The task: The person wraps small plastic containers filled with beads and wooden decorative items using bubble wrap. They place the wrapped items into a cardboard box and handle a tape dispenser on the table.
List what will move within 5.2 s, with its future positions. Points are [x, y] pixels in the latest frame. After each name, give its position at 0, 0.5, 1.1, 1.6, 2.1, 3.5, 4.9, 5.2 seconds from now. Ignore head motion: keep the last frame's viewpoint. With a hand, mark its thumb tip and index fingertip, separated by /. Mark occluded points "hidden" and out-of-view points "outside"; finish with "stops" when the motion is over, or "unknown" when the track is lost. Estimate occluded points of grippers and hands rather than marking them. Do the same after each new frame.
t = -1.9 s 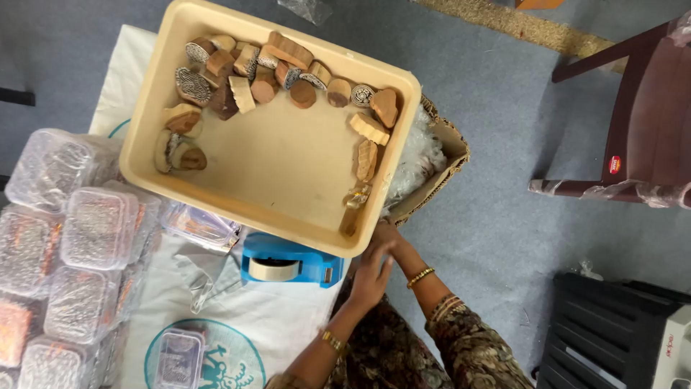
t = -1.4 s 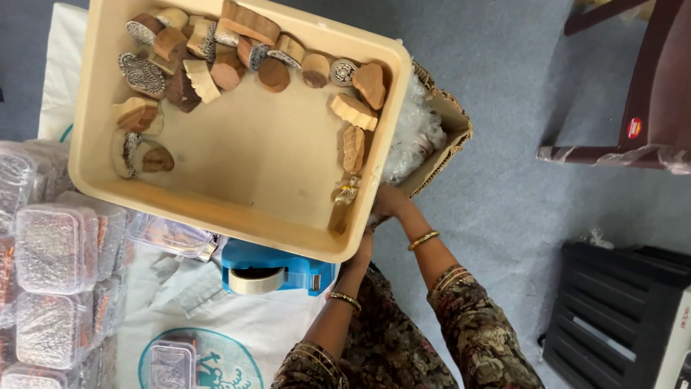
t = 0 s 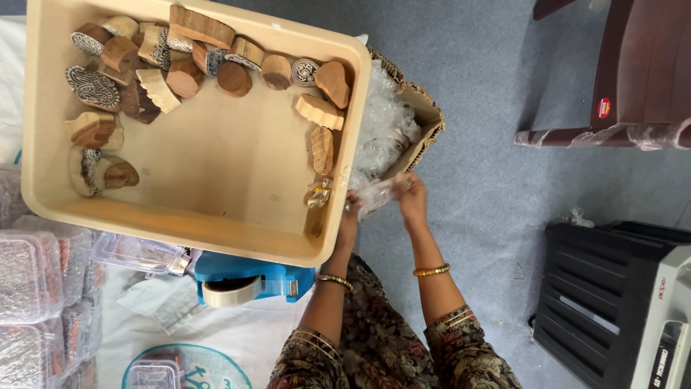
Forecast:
clear bubble wrap piece: [376, 196] [438, 172] [461, 148] [443, 126] [415, 157] [374, 248] [283, 366] outside
left hand: [365, 202]/[356, 191] [337, 210]/[325, 199] [354, 182]/[345, 171] [359, 182]/[346, 175] [363, 197]/[349, 184] [382, 276]/[387, 251] outside outside/[245, 372]
right hand: [396, 177]/[396, 181] [497, 187]/[484, 185] [495, 185]/[497, 175] [433, 167]/[438, 165] [408, 168]/[405, 150] [359, 158]/[359, 143] [268, 355]/[251, 359] outside

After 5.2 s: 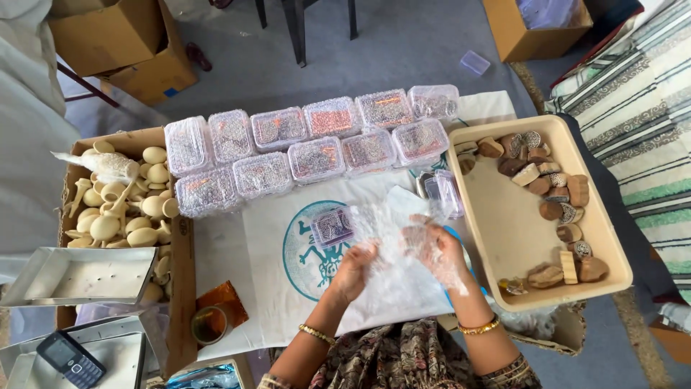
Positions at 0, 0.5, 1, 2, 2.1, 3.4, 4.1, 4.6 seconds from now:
clear bubble wrap piece: [394, 240] [368, 240] [354, 252] [328, 271] [329, 271] [331, 265] [500, 298] hidden
left hand: [378, 251]/[380, 248] [330, 234]/[337, 237] [317, 241]/[319, 245] [351, 314]/[361, 294] [351, 315]/[360, 294] [335, 288]/[337, 266] [398, 299]/[403, 276] [397, 293]/[405, 287]
right hand: [430, 225]/[409, 218] [415, 233]/[409, 226] [394, 230]/[392, 234] [315, 266]/[309, 247] [317, 265]/[316, 250] [345, 275]/[352, 252] [495, 318]/[498, 313] [465, 287]/[470, 283]

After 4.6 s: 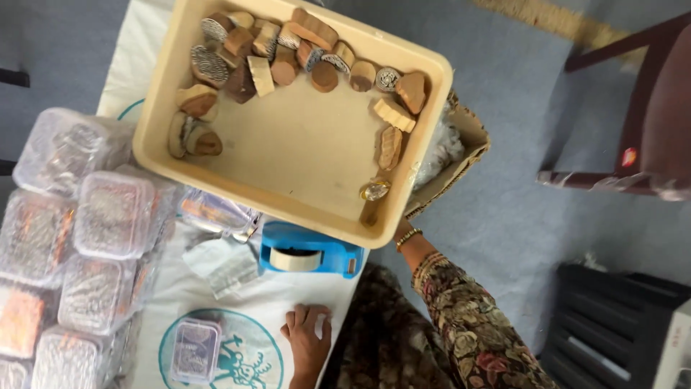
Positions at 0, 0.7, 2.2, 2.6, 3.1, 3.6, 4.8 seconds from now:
clear bubble wrap piece: hidden hidden [412, 225] [418, 251] [448, 285] [371, 342] outside
left hand: [326, 323]/[326, 311] [326, 315]/[326, 310] [393, 311]/[371, 272] [404, 290]/[411, 280] [423, 296]/[447, 272] [364, 342]/[356, 318] outside
right hand: [377, 209]/[377, 198] [414, 141]/[425, 123] [431, 245]/[431, 233] [425, 246]/[432, 222] [442, 281]/[434, 265] [446, 175]/[466, 157] outside

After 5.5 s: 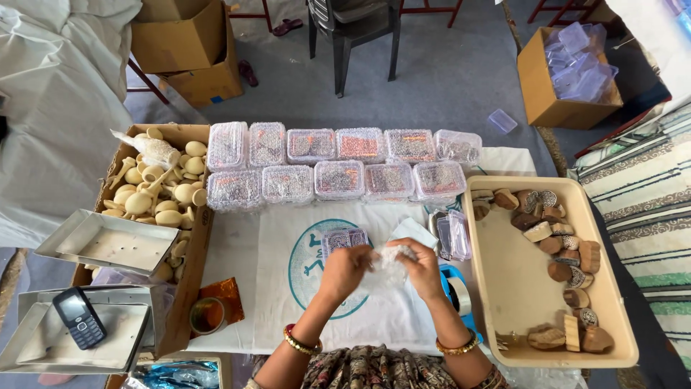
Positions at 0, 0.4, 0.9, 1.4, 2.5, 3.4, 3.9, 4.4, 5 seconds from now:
clear bubble wrap piece: [387, 266] [366, 255] [361, 263] [360, 258] [369, 307] [367, 297] [363, 310] [360, 295] [344, 279]
left hand: [374, 263]/[374, 253] [337, 239]/[348, 241] [342, 263]/[331, 238] [329, 258]/[325, 238] [329, 296]/[361, 261] [319, 282]/[340, 271] [333, 286]/[342, 279] [321, 281]/[317, 286] [291, 264]/[281, 256]
right hand: [395, 257]/[390, 246] [387, 263]/[408, 227] [376, 278]/[400, 240] [377, 279]/[398, 243] [358, 290]/[346, 267] [380, 268]/[380, 267] [360, 275]/[365, 276] [376, 265]/[375, 261] [367, 262]/[368, 263]

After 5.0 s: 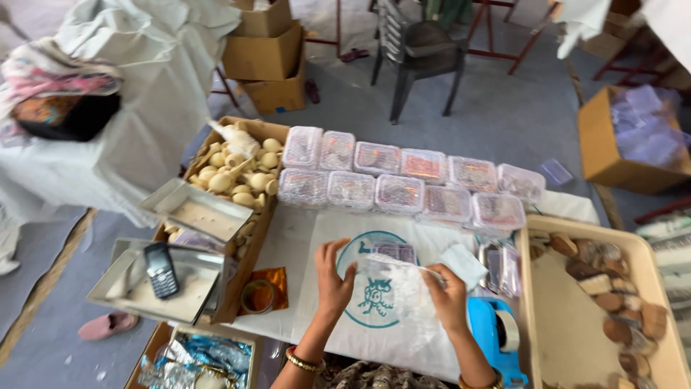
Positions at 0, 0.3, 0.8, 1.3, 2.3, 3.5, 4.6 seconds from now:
clear bubble wrap piece: [397, 285] [380, 272] [375, 295] [365, 266] [378, 224] [369, 260] hidden
left hand: [356, 257]/[349, 248] [394, 285]/[374, 291] [364, 274]/[372, 290] [355, 264]/[349, 257] [376, 241]/[363, 209] [354, 225]/[355, 233] [477, 354]/[476, 353]
right hand: [424, 273]/[423, 274] [388, 290]/[391, 286] [390, 271]/[394, 267] [380, 259]/[384, 254] [384, 246]/[390, 240] [395, 292]/[397, 282] outside/[512, 387]

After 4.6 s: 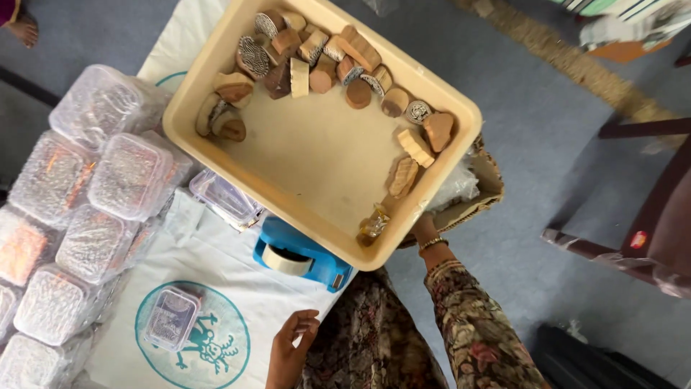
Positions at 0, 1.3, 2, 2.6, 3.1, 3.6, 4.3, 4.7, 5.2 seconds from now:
clear bubble wrap piece: hidden hidden [424, 216] [400, 259] [373, 334] outside outside outside outside
left hand: [314, 325]/[316, 315] [331, 320]/[331, 313] [364, 317]/[364, 304] [403, 265]/[393, 243] [370, 352]/[356, 303] outside/[232, 372] outside outside outside
right hand: [395, 219]/[396, 208] [422, 160]/[424, 154] [436, 227]/[437, 218] [433, 278]/[435, 260] [452, 215]/[444, 195] outside outside [160, 376]/[171, 377] outside

